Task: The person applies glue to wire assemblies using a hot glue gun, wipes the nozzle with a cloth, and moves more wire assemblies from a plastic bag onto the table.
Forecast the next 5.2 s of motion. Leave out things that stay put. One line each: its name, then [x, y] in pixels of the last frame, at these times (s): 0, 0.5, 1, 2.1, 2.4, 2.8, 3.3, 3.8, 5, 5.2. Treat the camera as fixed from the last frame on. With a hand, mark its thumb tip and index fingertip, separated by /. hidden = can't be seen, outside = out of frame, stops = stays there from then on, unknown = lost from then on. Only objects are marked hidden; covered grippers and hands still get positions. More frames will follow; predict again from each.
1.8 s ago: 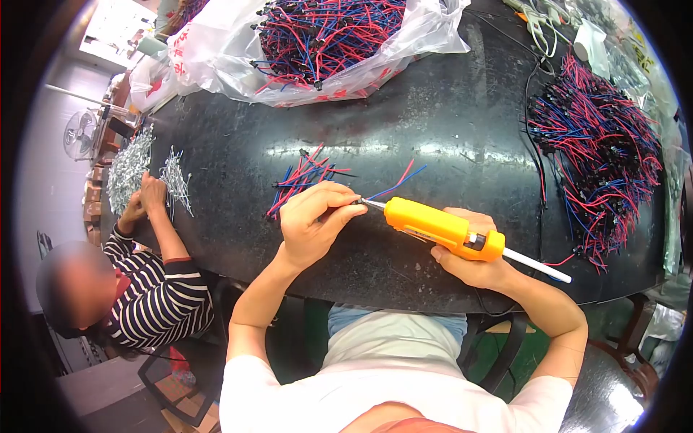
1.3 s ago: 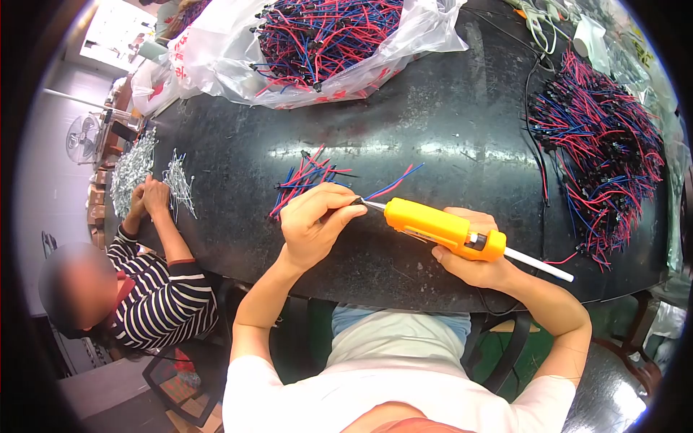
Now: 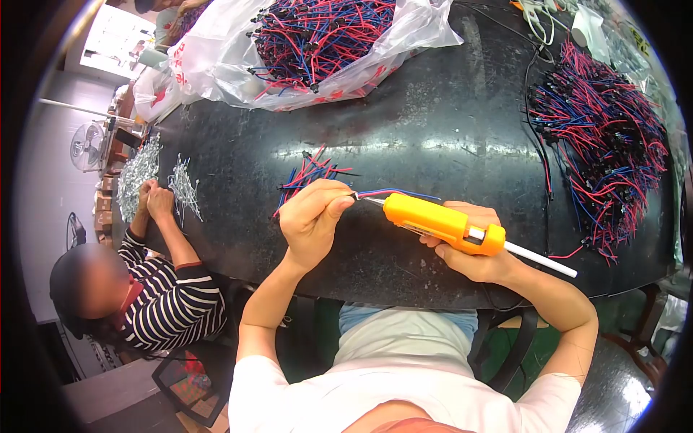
red and blue wire assembly: [394, 192] [393, 192] [333, 86] hidden hidden hidden hidden hidden hidden hidden
red and blue wire assembly: hidden hidden hidden [375, 192] [392, 196] [395, 194] [394, 194] [394, 194] [397, 202] [397, 202]
left hand: [353, 198]/[346, 196] [352, 195]/[347, 191] [268, 91]/[270, 88] [339, 203]/[337, 189] [354, 211]/[350, 195] [358, 215]/[351, 201] [359, 216]/[351, 202] [357, 216]/[351, 202] [352, 210]/[351, 203] [351, 209]/[350, 202]
right hand: [437, 247]/[433, 239] [439, 248]/[434, 241] [439, 246]/[428, 237] [435, 254]/[428, 244] [434, 250]/[443, 246] [433, 253]/[444, 248] [434, 253]/[442, 249] [436, 254]/[445, 251] stops

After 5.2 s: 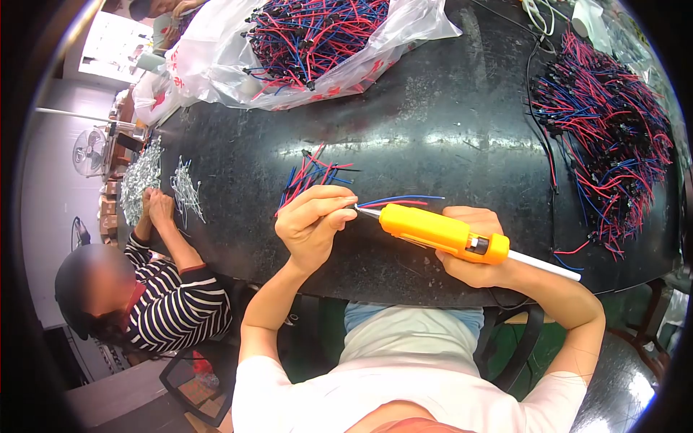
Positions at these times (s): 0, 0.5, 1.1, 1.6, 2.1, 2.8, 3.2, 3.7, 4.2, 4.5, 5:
yellow hot glue gun: [444, 233] [443, 233] [442, 234] [435, 235] [439, 230] [439, 232] [435, 232] [448, 227] [455, 196] [451, 196] [449, 203]
red and blue wire assembly: [397, 199] [397, 202] [395, 206] [391, 203] [390, 195] [391, 198] [391, 197] [376, 190] hidden hidden hidden
red and blue wire assembly: hidden hidden hidden hidden hidden hidden hidden hidden hidden [324, 163] [254, 153]
left hand: [350, 207]/[349, 200] [348, 208]/[348, 206] [344, 205]/[346, 208] [339, 199]/[342, 206] [342, 196]/[339, 209] [347, 199]/[342, 211] [342, 198]/[341, 210] [323, 188]/[323, 199] [240, 48]/[238, 37] [296, 161]/[304, 148] [229, 168]/[223, 160]
right hand: [443, 253]/[449, 251] [442, 252]/[451, 251] [440, 252]/[454, 251] [437, 256]/[448, 251] [436, 250]/[449, 248] [438, 250]/[448, 247] [437, 251]/[450, 249] [437, 256]/[433, 249] [442, 234]/[433, 206] [439, 233]/[430, 213] [437, 236]/[432, 220]

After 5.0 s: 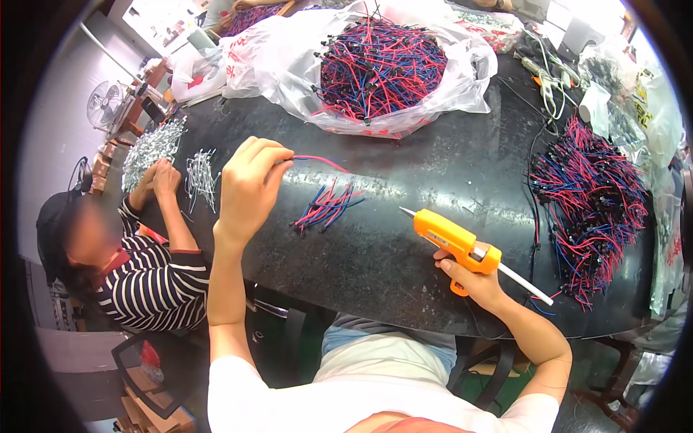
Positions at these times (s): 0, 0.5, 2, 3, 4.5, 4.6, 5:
red and blue wire assembly: [317, 160] [416, 218] [421, 212] [414, 203] [418, 219] stops
left hand: [289, 165]/[289, 156] [394, 225]/[398, 213] [382, 221]/[379, 215] stops
right hand: [442, 265]/[440, 252] [450, 260]/[448, 249] [442, 266]/[448, 259] [444, 265]/[453, 260] unknown

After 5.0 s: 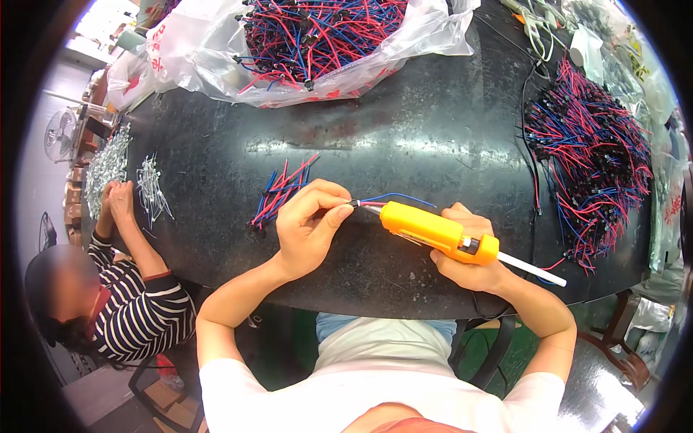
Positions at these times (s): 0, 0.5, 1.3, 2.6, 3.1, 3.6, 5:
red and blue wire assembly: [393, 199] [314, 58] hidden hidden hidden hidden hidden
red and blue wire assembly: hidden hidden [302, 182] [399, 198] stops
left hand: [349, 208]/[344, 207] [263, 83]/[248, 64] [271, 196]/[265, 188] [354, 212]/[348, 201] [355, 216]/[350, 203] [354, 217]/[350, 204] [356, 215]/[345, 210]
right hand: [436, 256]/[443, 251] [433, 253]/[434, 242] [435, 251]/[428, 237] [433, 257]/[444, 252] [434, 257]/[446, 252] [435, 257]/[443, 252] [438, 260]/[449, 256]

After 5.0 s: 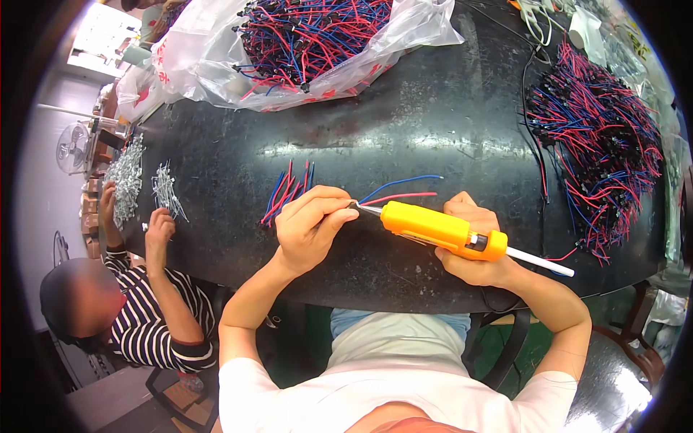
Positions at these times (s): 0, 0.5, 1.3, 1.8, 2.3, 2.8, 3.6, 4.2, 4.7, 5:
yellow hot glue gun: [443, 231] [443, 232] [442, 232] [440, 226] [439, 227] [444, 223] [456, 216] [455, 213] [449, 204] [446, 202]
red and blue wire assembly: [397, 189] [397, 191] [396, 191] [387, 184] [393, 188] [370, 156] [425, 159] [380, 141] hidden hidden
left hand: [355, 209]/[345, 204] [352, 207]/[343, 205] [354, 208]/[343, 204] [345, 199]/[337, 197] [354, 202]/[345, 198] [322, 178]/[315, 169] [379, 182]/[372, 168] [319, 168]/[318, 159] [239, 113]/[235, 91] [256, 236]/[250, 223]
right hand: [440, 251]/[450, 247] [441, 253]/[451, 249] [441, 254]/[451, 249] [439, 249]/[440, 244] [435, 251]/[438, 242] [440, 249]/[437, 242] [442, 241]/[447, 231] [444, 237]/[449, 229] [439, 237]/[433, 216] [438, 238]/[430, 217]

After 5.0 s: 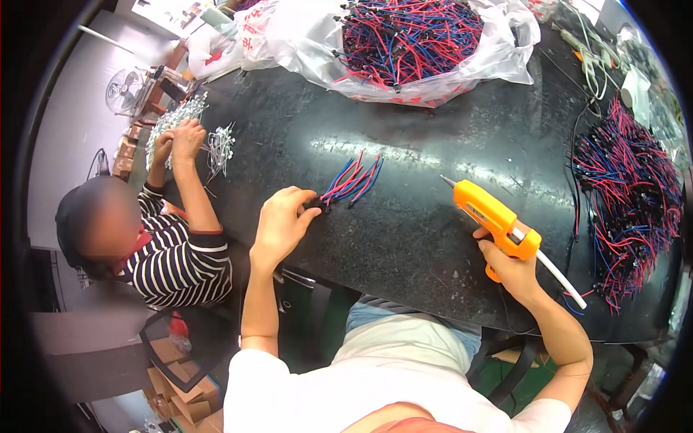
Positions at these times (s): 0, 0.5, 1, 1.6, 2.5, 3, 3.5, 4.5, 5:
yellow hot glue gun: [496, 216] [494, 235] stops
red and blue wire assembly: [342, 186] [365, 166] [460, 192] [463, 194] [464, 191] [464, 189] [463, 190] [465, 188] [462, 183]
left hand: [313, 209]/[311, 196] [332, 182]/[331, 173] [415, 192]/[420, 181] [417, 192]/[423, 184] [419, 193]/[423, 185] stops
right hand: [482, 247]/[480, 226] [479, 258]/[476, 243] [480, 251]/[492, 247] [480, 252]/[495, 250] stops

